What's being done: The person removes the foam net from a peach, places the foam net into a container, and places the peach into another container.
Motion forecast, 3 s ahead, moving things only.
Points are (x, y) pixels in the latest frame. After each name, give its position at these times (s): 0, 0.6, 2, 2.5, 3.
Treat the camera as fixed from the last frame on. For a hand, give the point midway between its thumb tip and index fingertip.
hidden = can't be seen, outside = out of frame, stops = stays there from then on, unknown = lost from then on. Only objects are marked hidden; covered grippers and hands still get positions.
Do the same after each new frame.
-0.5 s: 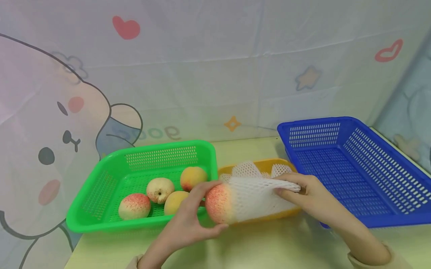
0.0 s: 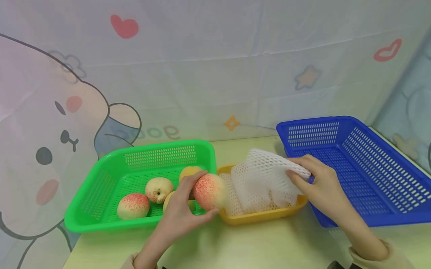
red-speckled peach: (209, 191) (198, 184) (155, 176) (143, 175) (141, 176)
white foam net sleeve: (273, 172) (282, 155) (268, 173) (268, 180) (267, 181)
left hand: (212, 188) (200, 180) (158, 170) (146, 170) (143, 169)
right hand: (280, 166) (289, 164) (259, 182) (258, 193) (256, 193)

